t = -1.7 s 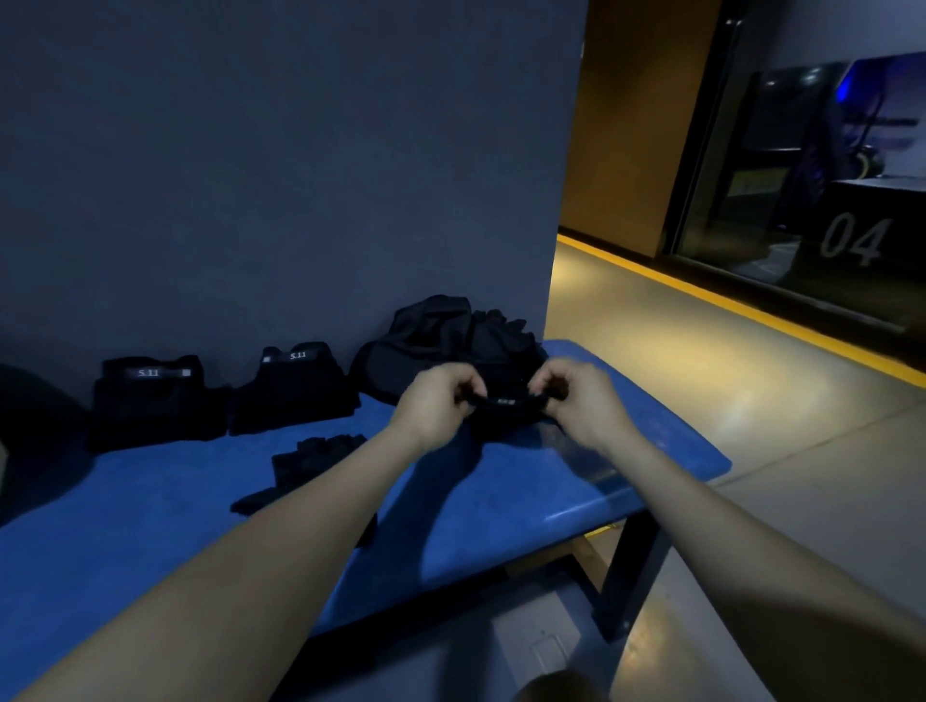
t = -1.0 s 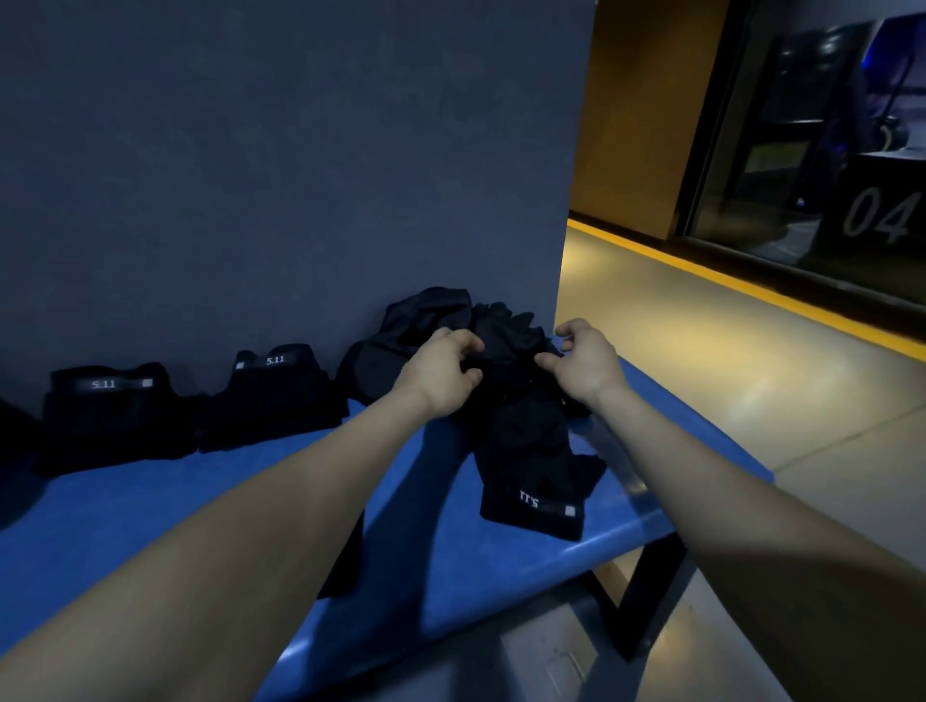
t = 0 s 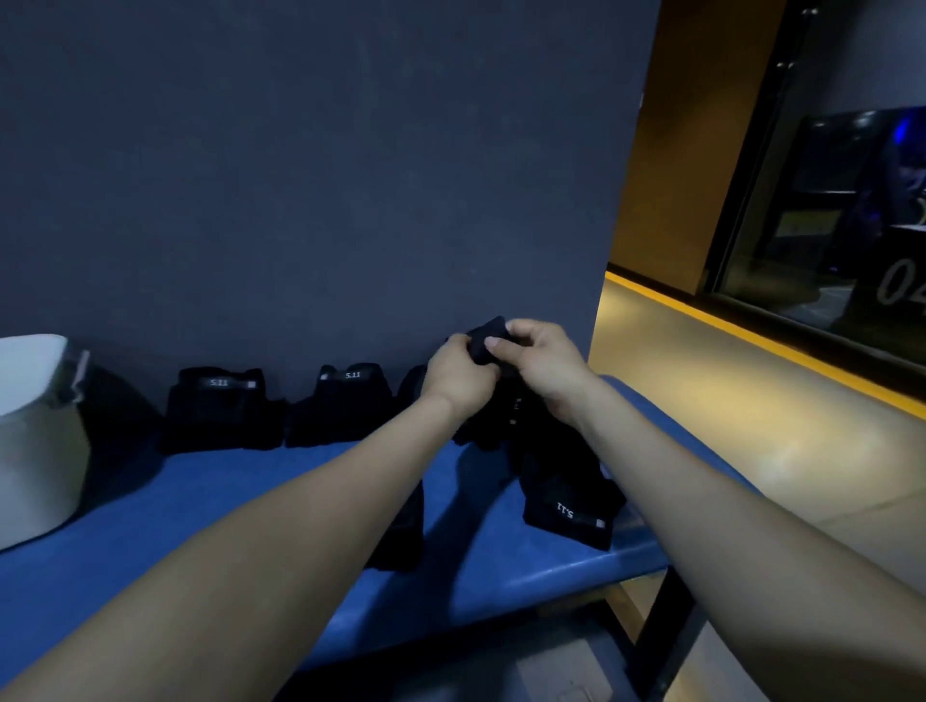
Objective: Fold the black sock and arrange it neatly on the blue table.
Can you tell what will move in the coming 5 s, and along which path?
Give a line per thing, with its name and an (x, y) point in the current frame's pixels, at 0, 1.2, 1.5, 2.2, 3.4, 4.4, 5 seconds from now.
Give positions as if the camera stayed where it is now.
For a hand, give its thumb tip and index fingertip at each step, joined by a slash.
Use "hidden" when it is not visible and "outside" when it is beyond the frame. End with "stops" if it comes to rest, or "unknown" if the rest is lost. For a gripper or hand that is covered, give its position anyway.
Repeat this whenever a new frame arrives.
black fingerless glove: (492, 355) (350, 455) (360, 447) (362, 483) (343, 512) (342, 512) (370, 516)
left hand: (494, 364)/(483, 348) (324, 395)/(340, 409) (352, 433)/(341, 416) (342, 480)/(331, 460) (337, 566)/(325, 528) (296, 538)/(309, 521) (349, 498)/(348, 476)
right hand: (485, 340)/(477, 343) (380, 417)/(378, 447) (403, 428)/(398, 422) (395, 481)/(393, 464) (347, 534)/(350, 508) (344, 553)/(338, 542) (395, 496)/(399, 472)

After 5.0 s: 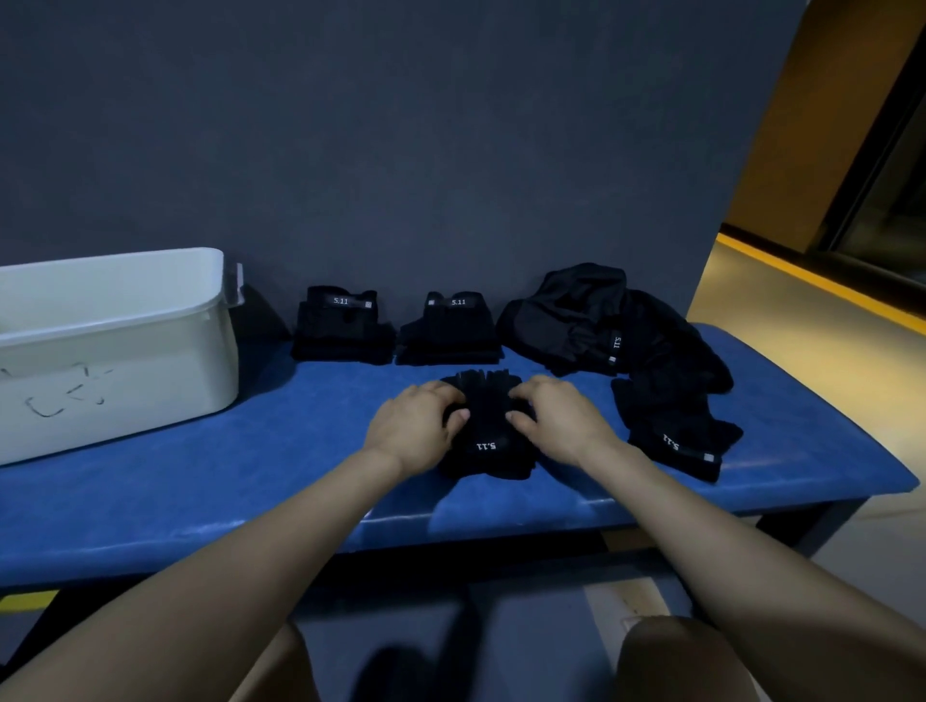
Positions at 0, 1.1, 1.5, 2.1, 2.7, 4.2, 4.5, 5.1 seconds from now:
black fingerless glove: (488, 463) (487, 450) (488, 449) (499, 436) (499, 439) (348, 395) stops
black fingerless glove: (488, 423) (487, 424) (488, 426) (498, 418) (499, 424) (348, 381) stops
left hand: (466, 407)/(461, 390) (471, 467)/(486, 434) (470, 434)/(473, 424) (476, 400)/(455, 411) (475, 414)/(481, 399) (311, 378)/(320, 367) (325, 384)/(326, 370) (316, 384)/(324, 374)
right hand: (506, 411)/(506, 392) (496, 481)/(491, 435) (502, 437)/(500, 419) (519, 401)/(546, 413) (515, 415)/(524, 410) (364, 382)/(360, 367) (370, 394)/(364, 370) (365, 386)/(367, 366)

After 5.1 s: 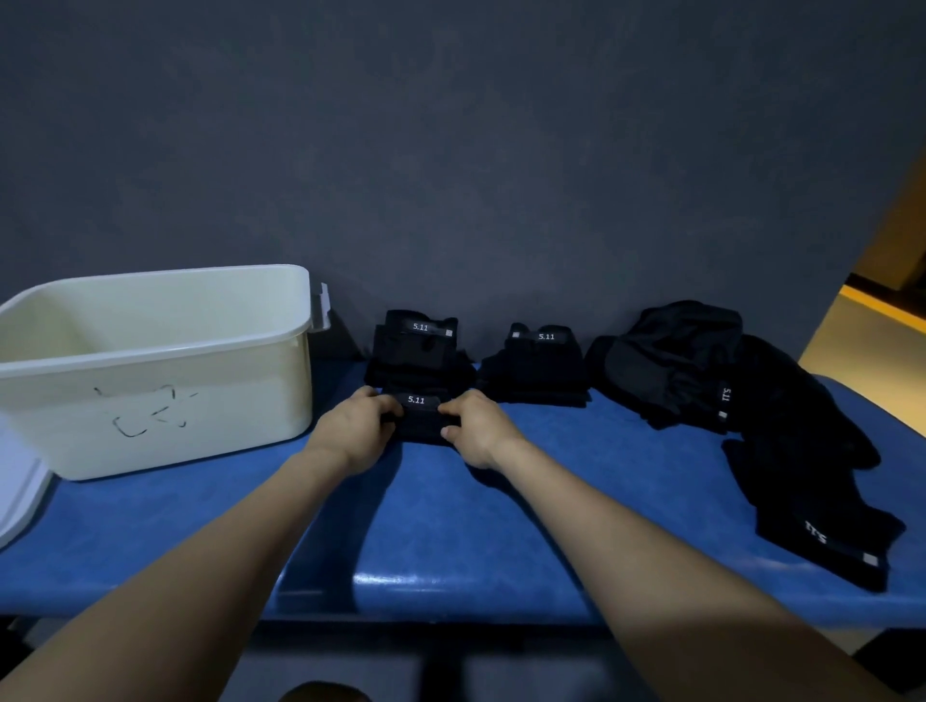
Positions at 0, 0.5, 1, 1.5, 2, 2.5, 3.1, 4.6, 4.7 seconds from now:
black fingerless glove: (813, 510) (813, 510) (813, 510) (813, 510) (813, 510) (813, 510) (813, 510) (789, 493) (789, 486)
black fingerless glove: (420, 428) (422, 427) (386, 421) stops
black fingerless glove: (420, 414) (422, 411) (396, 407) stops
black fingerless glove: (645, 376) (645, 376) (645, 376) (652, 371) (682, 373) (665, 408) (588, 385) (585, 498) (585, 498)
left hand: (392, 418)/(400, 405) (399, 412)/(399, 390) (555, 389)/(554, 370) (628, 402)/(628, 376) (654, 374)/(649, 338) (643, 359)/(641, 360) (550, 378)/(553, 374) (748, 522)/(743, 488) (755, 523)/(748, 490)
right hand: (444, 424)/(444, 400) (448, 424)/(443, 396) (614, 398)/(606, 379) (660, 405)/(663, 382) (721, 342)/(701, 342) (683, 390)/(678, 342) (633, 377)/(610, 366) (805, 549)/(814, 505) (812, 538)/(811, 508)

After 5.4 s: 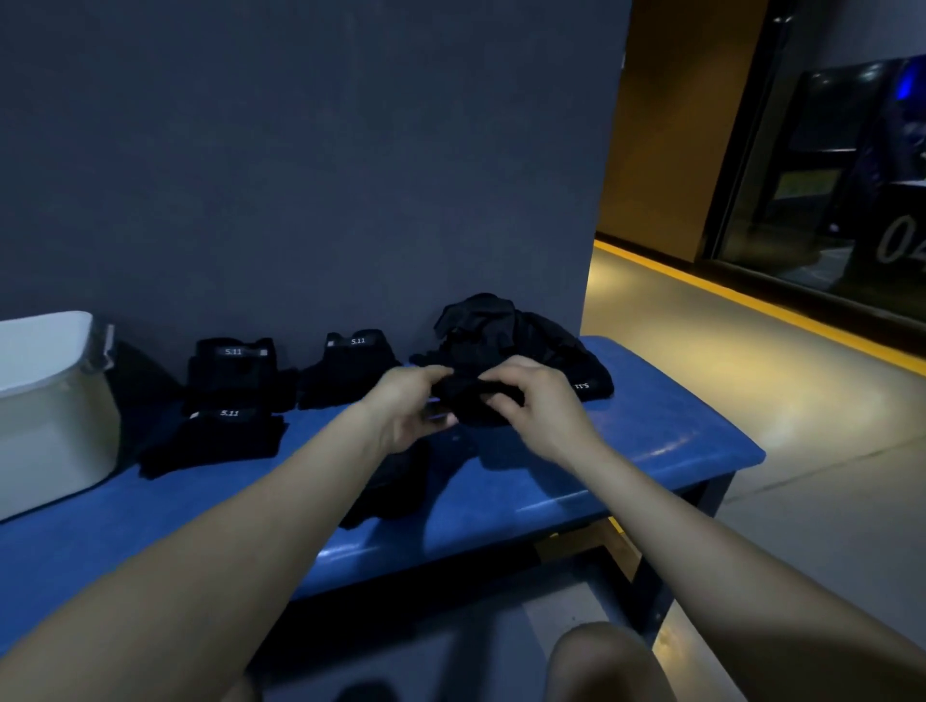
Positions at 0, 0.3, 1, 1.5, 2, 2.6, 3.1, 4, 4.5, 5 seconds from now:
black fingerless glove: (470, 394) (398, 373) (560, 405) (578, 421) stops
black fingerless glove: (477, 321) (477, 321) (477, 321) (489, 325) (480, 337) (436, 333) (400, 354) (390, 390) (382, 450) (384, 455)
left hand: (453, 368)/(462, 378) (378, 380)/(399, 352) (513, 399)/(503, 386) (490, 339)/(481, 317) (462, 329)/(455, 306) (400, 301)/(414, 329) (376, 345)/(382, 329) (349, 373)/(343, 360) (351, 455)/(340, 456) (356, 467)/(331, 458)
right hand: (488, 391)/(473, 374) (446, 397)/(439, 380) (590, 397)/(587, 403) (533, 332)/(542, 321) (496, 314)/(492, 309) (448, 316)/(429, 296) (413, 331)/(408, 323) (436, 378)/(412, 370) (404, 459)/(410, 440) (417, 451)/(424, 446)

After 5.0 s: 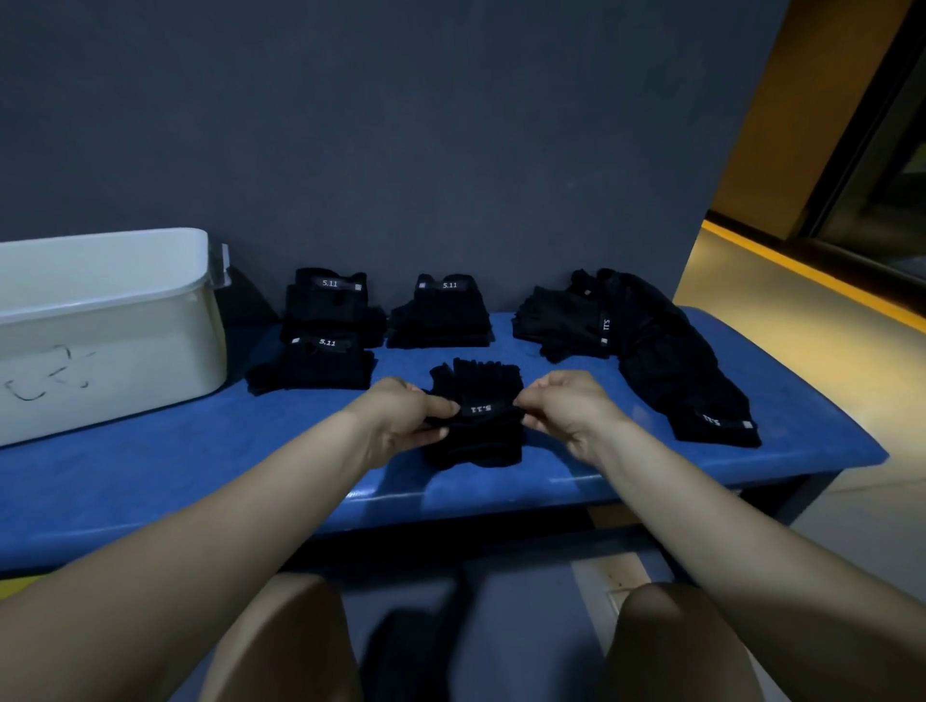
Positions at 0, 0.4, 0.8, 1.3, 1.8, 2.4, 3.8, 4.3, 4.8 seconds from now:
black fingerless glove: (477, 446) (477, 446) (477, 446) (477, 446) (477, 437) (476, 439) (484, 431) (480, 429) (469, 411)
left hand: (456, 408)/(434, 397) (451, 408)/(425, 414) (464, 416)/(459, 384) (466, 406)/(467, 390) (464, 472)/(470, 413) (454, 461)/(470, 422) (464, 408)/(433, 381) (458, 414)/(467, 389) (443, 416)/(456, 389)
right hand: (514, 401)/(525, 397) (510, 422)/(516, 421) (485, 419)/(488, 385) (491, 415)/(483, 405) (490, 451)/(481, 432) (493, 453)/(487, 437) (503, 386)/(526, 402) (499, 409)/(490, 395) (497, 402)/(484, 387)

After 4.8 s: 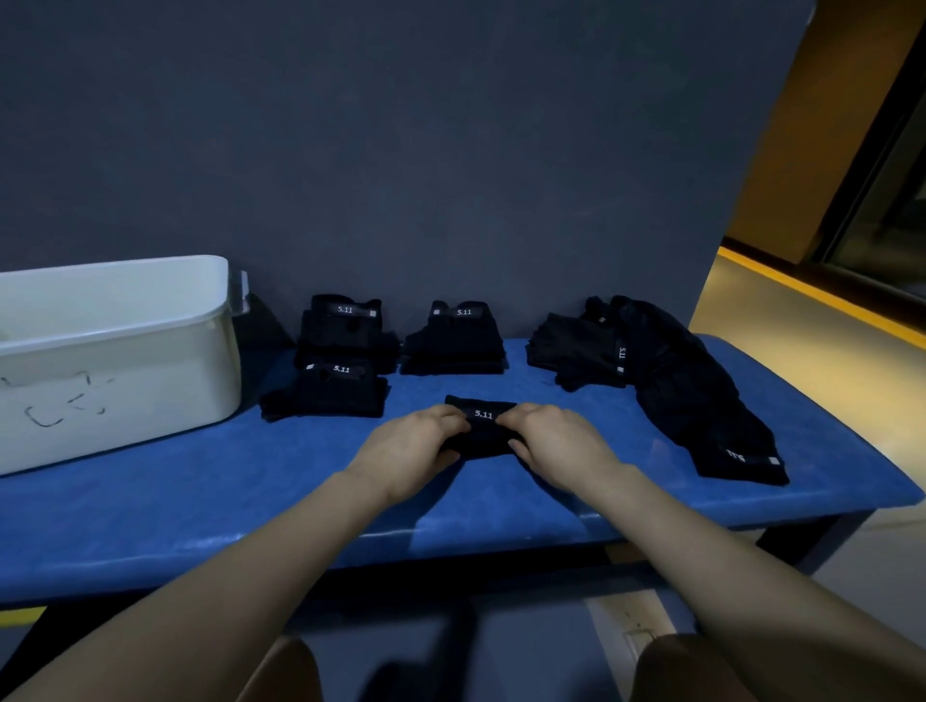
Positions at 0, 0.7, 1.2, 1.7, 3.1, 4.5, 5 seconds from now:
black fingerless glove: (483, 441) (457, 401) (366, 342) (337, 384) (347, 382) (332, 375) (332, 375)
black fingerless glove: (483, 426) (457, 389) (368, 323) (338, 371) (345, 367) (331, 363) (331, 363)
black fingerless glove: (579, 350) (579, 350) (579, 350) (579, 350) (579, 350) (577, 348) (559, 357)
left hand: (458, 447)/(471, 419) (416, 397)/(432, 387) (320, 331)/(336, 320) (298, 381)/(326, 352) (314, 373)/(327, 349) (558, 369)/(560, 347) (549, 329)/(556, 348)
right hand: (512, 433)/(499, 416) (489, 385)/(478, 381) (406, 344)/(401, 337) (379, 413)/(363, 389) (364, 382)/(353, 350) (603, 363)/(612, 359) (560, 343)/(571, 345)

